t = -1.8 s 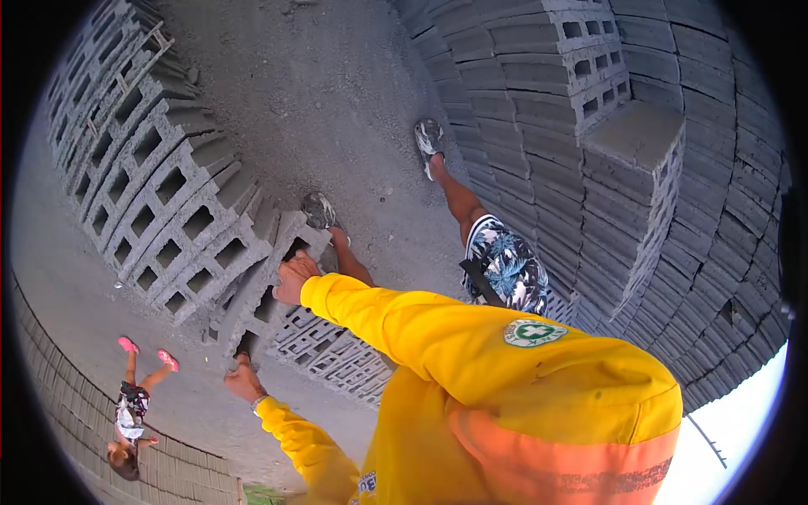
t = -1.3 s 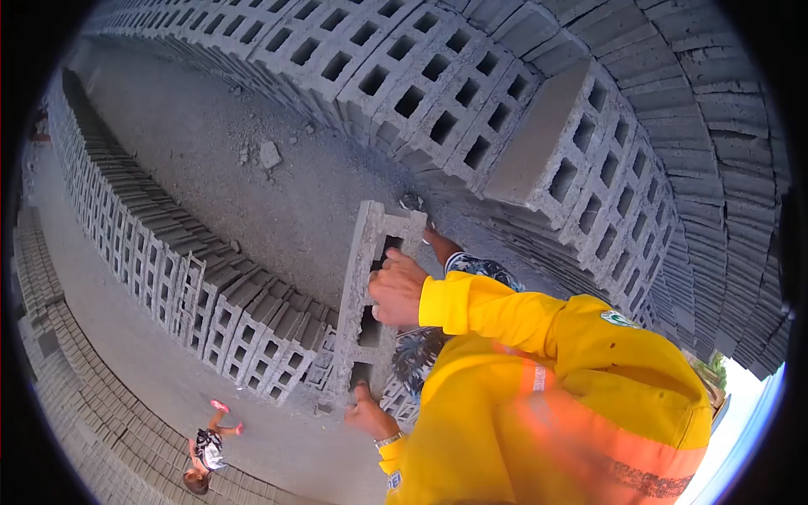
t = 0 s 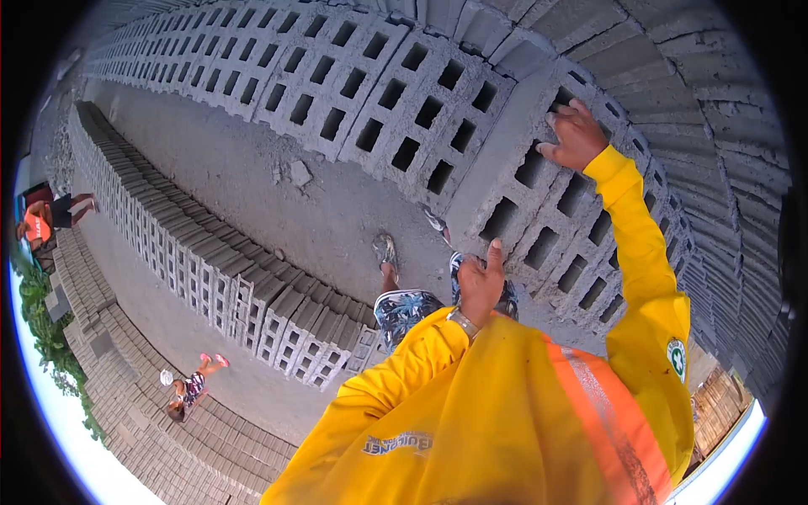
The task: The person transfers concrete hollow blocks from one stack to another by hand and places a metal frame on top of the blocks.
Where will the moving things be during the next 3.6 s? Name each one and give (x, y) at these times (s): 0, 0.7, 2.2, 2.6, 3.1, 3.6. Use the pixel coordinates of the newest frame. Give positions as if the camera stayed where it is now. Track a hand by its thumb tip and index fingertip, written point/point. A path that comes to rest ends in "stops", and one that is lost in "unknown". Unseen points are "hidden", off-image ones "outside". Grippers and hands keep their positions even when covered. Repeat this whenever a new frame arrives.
left hand: (497, 246)/(485, 267) (390, 261)/(390, 250) (304, 320)/(309, 317) (312, 332)/(317, 330) (320, 258)/(324, 257) (359, 274)/(357, 269)
right hand: (544, 139)/(550, 116) (530, 338)/(504, 322) (512, 188)/(528, 154) (616, 252)/(623, 260) (455, 385)/(457, 383) (499, 357)/(499, 354)

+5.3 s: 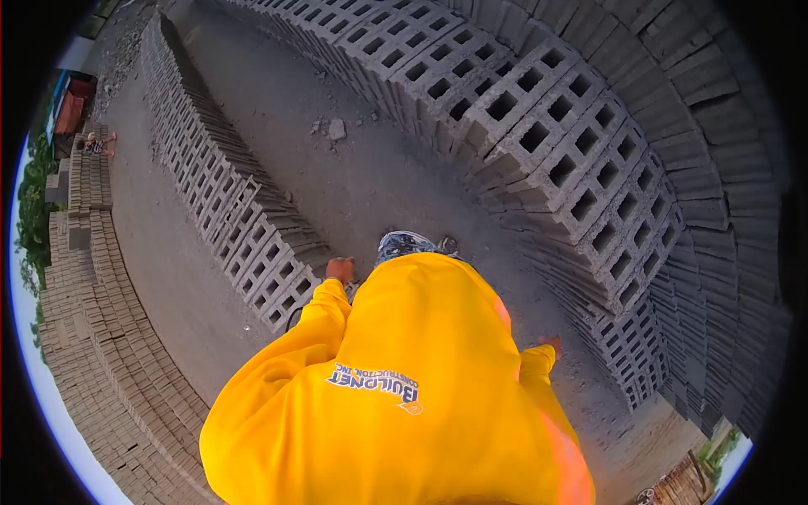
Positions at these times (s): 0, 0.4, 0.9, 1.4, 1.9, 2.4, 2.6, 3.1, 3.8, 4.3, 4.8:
gray concrete hollow block: (293, 304) (293, 304) (293, 304) (293, 304) (297, 303) (308, 292) (315, 268) (380, 114) (492, 69) (489, 75) (498, 73)
left hand: (352, 258)/(352, 265) (355, 213)/(356, 216) (326, 307)/(334, 309) (288, 333)/(288, 339) (276, 316)/(275, 321) (286, 320)/(287, 330) (293, 306)/(297, 316) (336, 161)/(342, 174) (458, 84)/(455, 110) (460, 86)/(455, 110) (299, 257)/(300, 260)
right hand: (546, 338)/(557, 337) (491, 305)/(499, 302) (417, 201)/(424, 202) (300, 288)/(307, 282) (286, 302)/(305, 294) (313, 280)/(323, 273) (314, 257)/(323, 249) (379, 98)/(392, 86) (507, 52)/(516, 43) (510, 51)/(520, 43) (306, 162)/(314, 159)

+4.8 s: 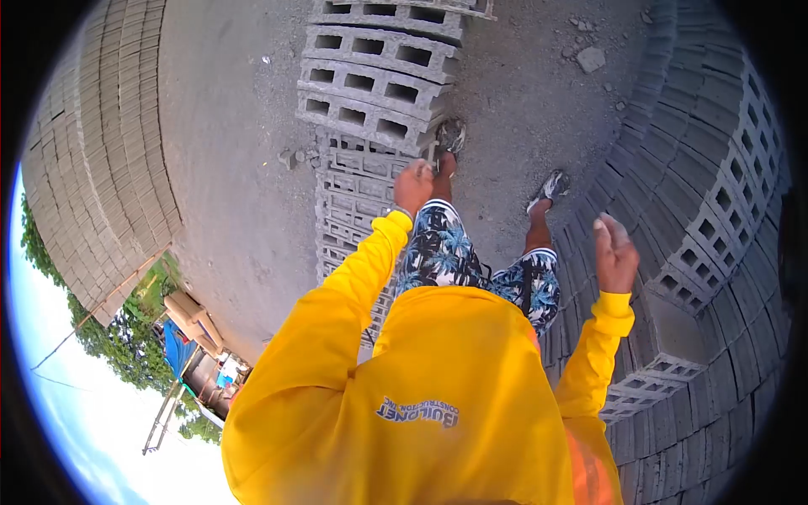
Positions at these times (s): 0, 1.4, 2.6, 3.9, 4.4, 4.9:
gray concrete hollow block: (357, 117) (530, 217) (702, 332) hidden (699, 338) (699, 338)
gray concrete hollow block: (364, 83) (364, 83) (364, 83) (366, 88) (408, 114) (647, 210)
left hand: (431, 168)/(425, 162) (447, 221)/(434, 214) (687, 347)/(669, 349) (320, 76)/(308, 74) (347, 127)/(330, 136) (587, 217)/(567, 211)
right hand: (605, 232)/(607, 222) (551, 231)/(566, 236) (703, 349)/(707, 348) (365, 90)/(392, 101) (431, 114)/(450, 120) (681, 243)/(685, 248)

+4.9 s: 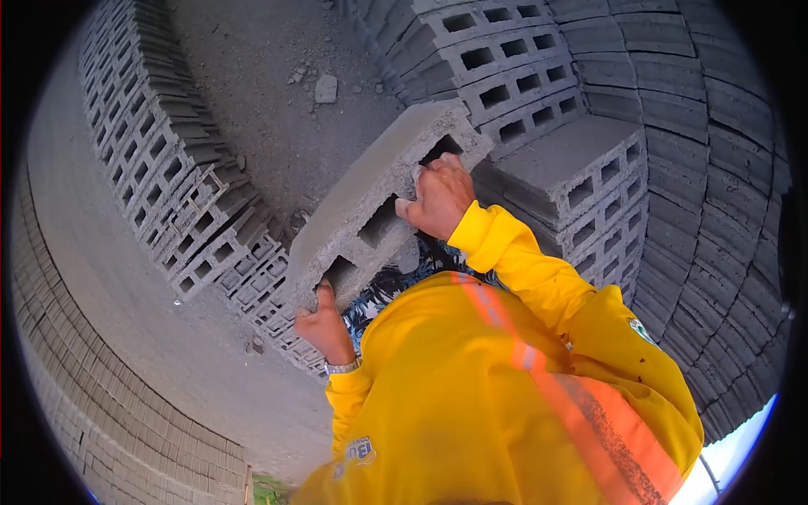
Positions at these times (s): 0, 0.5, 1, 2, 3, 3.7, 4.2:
gray concrete hollow block: (377, 205) (568, 125) (573, 127) (580, 135) stops
gray concrete hollow block: (206, 268) (206, 268) (206, 268) (199, 271) (250, 240) (572, 57) (587, 57)
left hand: (324, 285)/(320, 289) (538, 155)/(521, 185) (570, 154)/(553, 180) (187, 290)/(181, 299) (244, 300)/(245, 307) (505, 102)/(482, 131) (555, 100)/(533, 126)
right hand: (402, 204)/(420, 192) (603, 122)/(614, 126) (607, 125)/(615, 117) (211, 279)/(221, 267) (270, 231)/(285, 220) (588, 70)/(599, 71) (602, 82)/(610, 75)

